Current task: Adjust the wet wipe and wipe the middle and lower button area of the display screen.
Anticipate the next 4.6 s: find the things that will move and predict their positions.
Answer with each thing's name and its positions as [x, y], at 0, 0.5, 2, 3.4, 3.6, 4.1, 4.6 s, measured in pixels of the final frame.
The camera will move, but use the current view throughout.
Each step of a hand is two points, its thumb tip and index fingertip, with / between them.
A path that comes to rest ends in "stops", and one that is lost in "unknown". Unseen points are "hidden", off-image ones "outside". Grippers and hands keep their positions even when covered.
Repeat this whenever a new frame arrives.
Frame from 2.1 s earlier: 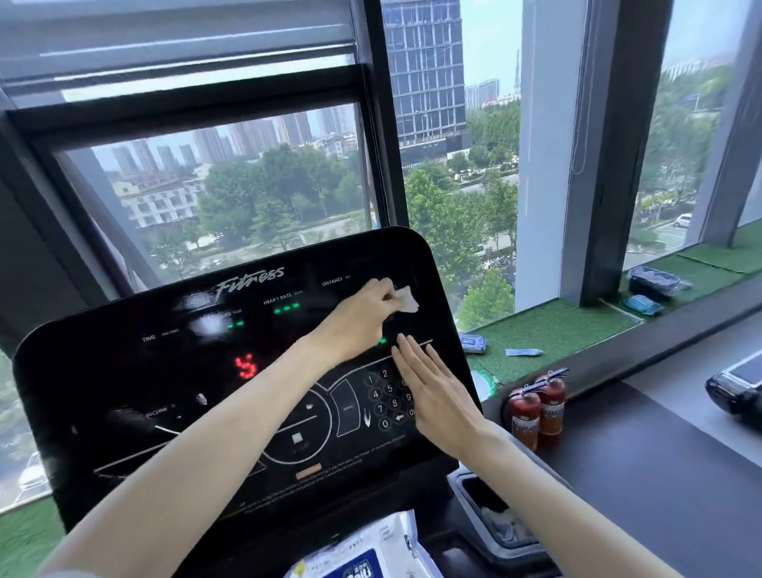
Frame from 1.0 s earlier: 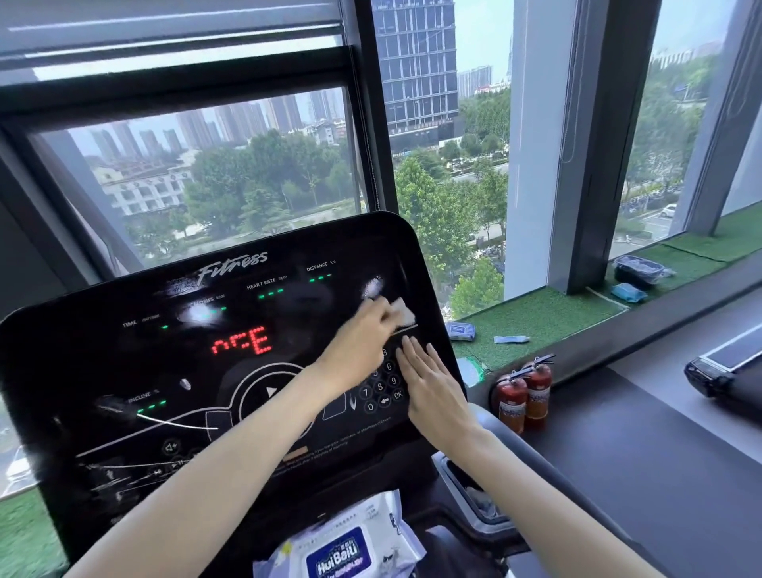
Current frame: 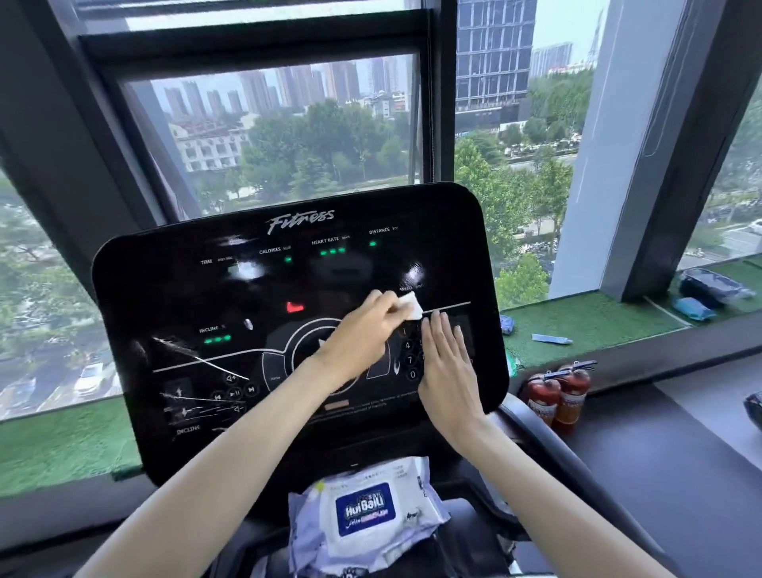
folded white wet wipe: [410, 306] [334, 258] [340, 308] [197, 320] [210, 319] [174, 316] [238, 329]
left hand: [370, 326]/[403, 305] [325, 300]/[340, 268] [304, 336]/[335, 309] [184, 359]/[193, 319] [206, 356]/[209, 316] [175, 347]/[174, 307] [222, 363]/[238, 328]
right hand: [443, 376]/[433, 321] [433, 379]/[420, 325] [411, 384]/[412, 318] [315, 377]/[294, 331] [319, 385]/[293, 333] [321, 387]/[295, 334] [330, 389]/[304, 338]

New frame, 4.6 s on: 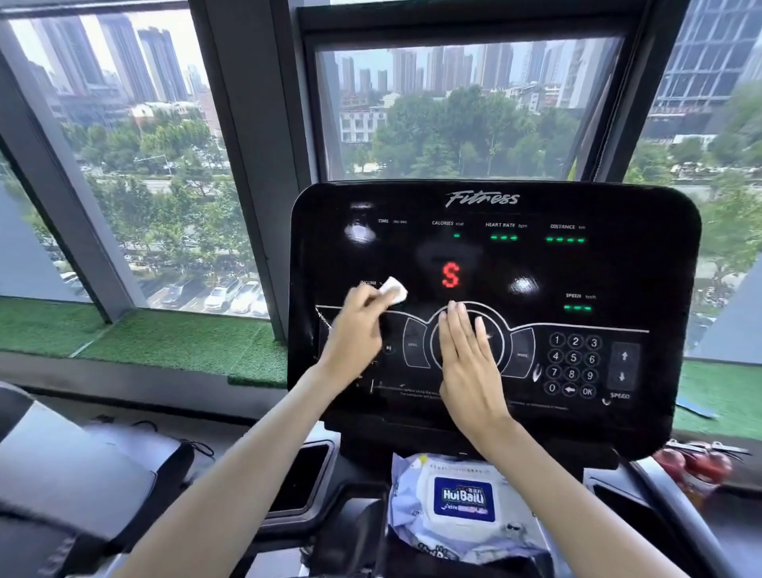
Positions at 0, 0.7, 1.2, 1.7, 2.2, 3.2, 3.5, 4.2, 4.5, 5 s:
folded white wet wipe: [393, 290] [421, 337] [339, 300] [382, 376] [316, 348] [323, 321] [350, 315] [407, 347] [421, 388] [409, 378]
left hand: [371, 316]/[393, 288] [385, 354]/[421, 336] [322, 334]/[339, 302] [352, 391]/[381, 370] [313, 380]/[321, 344] [324, 350]/[322, 317] [338, 345]/[349, 312] [368, 364]/[403, 347] [379, 397]/[421, 388] [370, 394]/[406, 381]
right hand: [466, 373]/[452, 315] [438, 431]/[419, 390] [426, 436]/[417, 388] [427, 437]/[416, 389] [426, 440]/[417, 391] [429, 442]/[417, 393] [431, 435]/[417, 393] [453, 453]/[441, 402] [463, 459]/[452, 407] [469, 466]/[453, 411]

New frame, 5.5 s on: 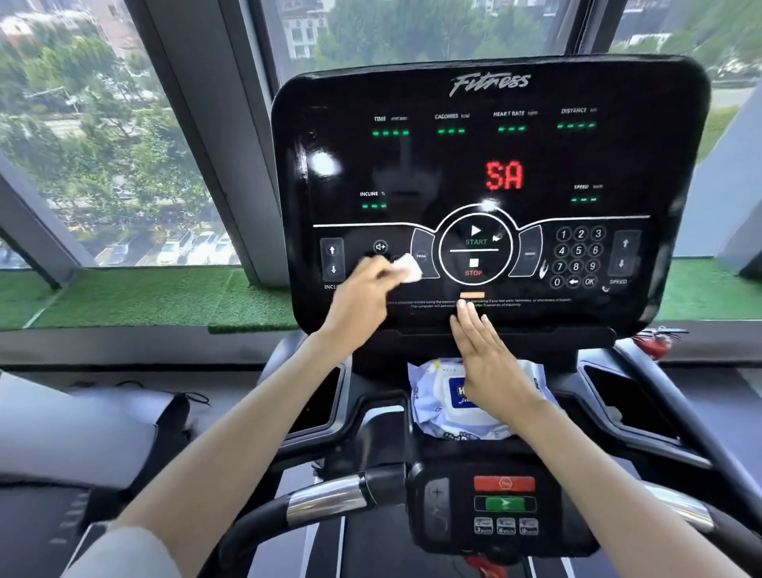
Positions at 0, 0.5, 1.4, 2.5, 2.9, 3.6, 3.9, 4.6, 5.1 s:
folded white wet wipe: [407, 267] [472, 293] [457, 257] [494, 234] [500, 220] [536, 287] [524, 282] [530, 314] [546, 260]
left hand: [373, 294]/[403, 275] [436, 315]/[468, 296] [437, 290]/[462, 257] [458, 262]/[495, 239] [469, 260]/[504, 230] [493, 302]/[537, 282] [486, 302]/[526, 282] [489, 323]/[528, 312] [508, 281]/[533, 266]
right hand: [487, 375]/[462, 318] [540, 351]/[512, 307] [531, 357]/[508, 311] [533, 371]/[511, 318] [528, 370]/[508, 317] [570, 362]/[550, 310] [569, 361]/[549, 311] [564, 365]/[548, 311] [592, 361]/[572, 310]

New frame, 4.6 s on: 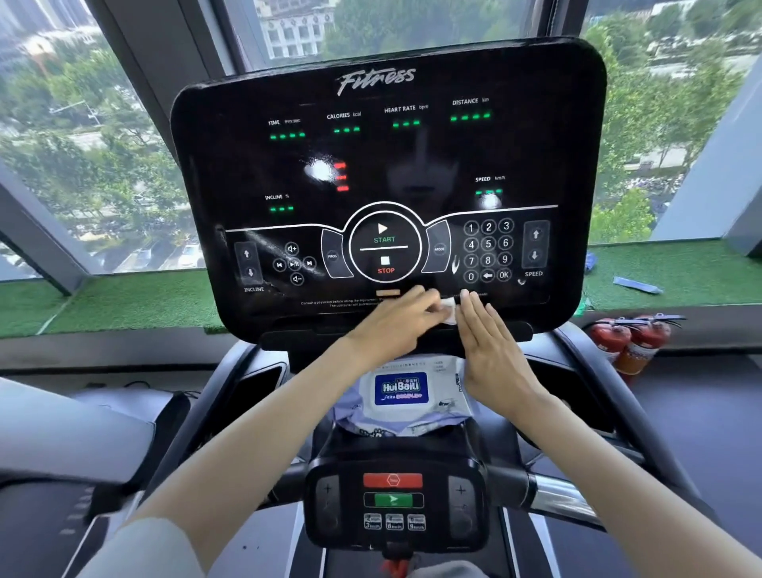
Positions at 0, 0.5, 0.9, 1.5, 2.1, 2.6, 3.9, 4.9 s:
folded white wet wipe: [445, 310] [456, 255] [445, 235] [429, 218] [435, 197] [497, 250] [372, 158] [445, 202]
left hand: [405, 320]/[444, 308] [418, 278]/[445, 261] [411, 266]/[440, 249] [406, 260]/[433, 232] [409, 237]/[435, 205] [453, 262]/[499, 245] [367, 173]/[369, 161] [422, 233]/[444, 205]
right hand: [481, 360]/[466, 306] [506, 355]/[491, 304] [499, 354]/[491, 308] [502, 354]/[491, 308] [504, 355]/[491, 308] [504, 359]/[485, 305] [491, 317]/[475, 290] [506, 355]/[492, 307]

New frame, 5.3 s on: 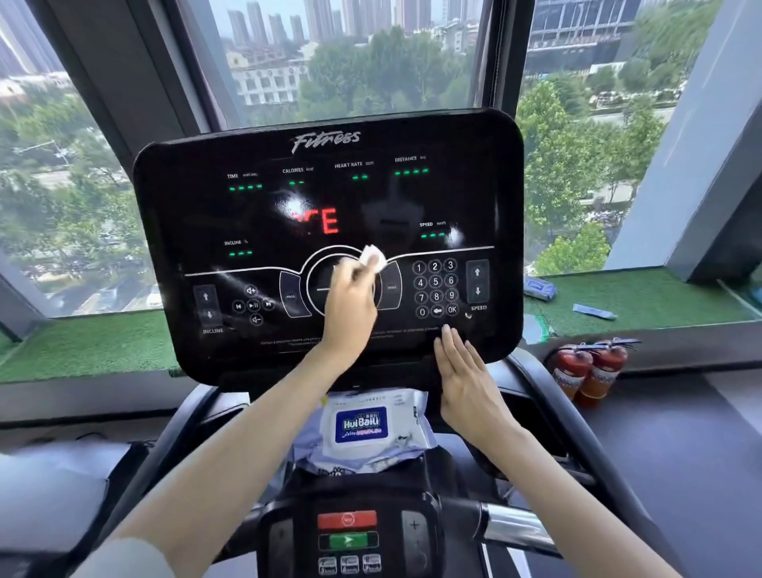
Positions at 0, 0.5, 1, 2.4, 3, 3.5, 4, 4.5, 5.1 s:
folded white wet wipe: [373, 257] [404, 280] [449, 310] [477, 301] [463, 267] [495, 320] [460, 338] [359, 347] [247, 355]
left hand: [366, 295]/[383, 265] [389, 299]/[404, 280] [411, 315]/[452, 301] [436, 303]/[475, 295] [423, 290]/[458, 280] [465, 313]/[499, 311] [432, 326]/[455, 334] [328, 339]/[348, 346] [205, 356]/[250, 360]
right hand: [459, 403]/[448, 350] [471, 398]/[458, 345] [478, 405]/[469, 347] [477, 420]/[470, 363] [475, 420]/[470, 365] [478, 407]/[475, 360] [477, 394]/[467, 363] [391, 384]/[377, 363] [277, 388]/[269, 379]

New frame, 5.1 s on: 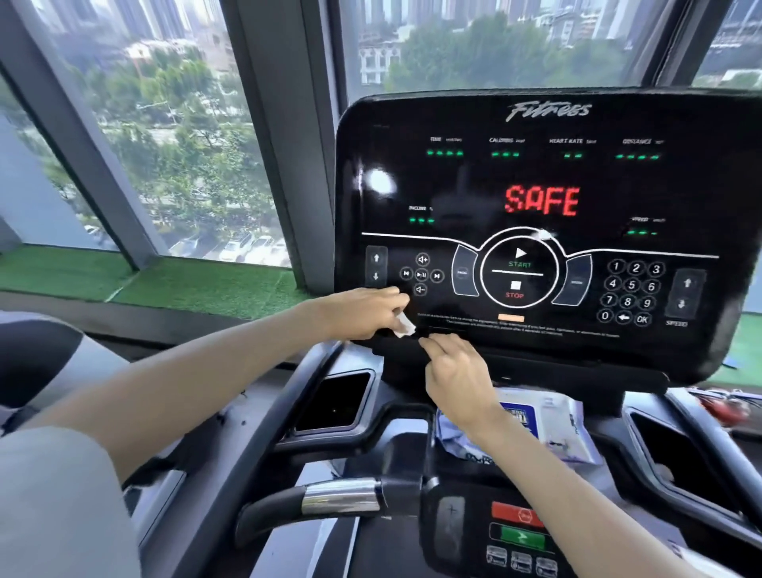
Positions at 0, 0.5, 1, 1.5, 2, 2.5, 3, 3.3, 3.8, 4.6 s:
folded white wet wipe: [404, 323] [370, 287] [358, 260] [356, 274] [358, 305] [395, 322] [513, 346] [519, 320] [519, 336] [565, 350]
left hand: [365, 315]/[405, 328] [341, 285]/[364, 288] [345, 269]/[350, 272] [347, 280]/[349, 273] [332, 321]/[356, 306] [379, 327]/[395, 324] [497, 351]/[514, 346] [499, 323]/[517, 320] [499, 352]/[521, 343] [530, 347]/[554, 357]
right hand: [442, 362]/[425, 351] [434, 363]/[423, 341] [460, 361]/[447, 346] [453, 359]/[442, 352] [456, 361]/[445, 353] [491, 389]/[474, 359] [566, 387]/[551, 364] [619, 382]/[592, 363] [602, 395]/[588, 384] [647, 400]/[625, 369]

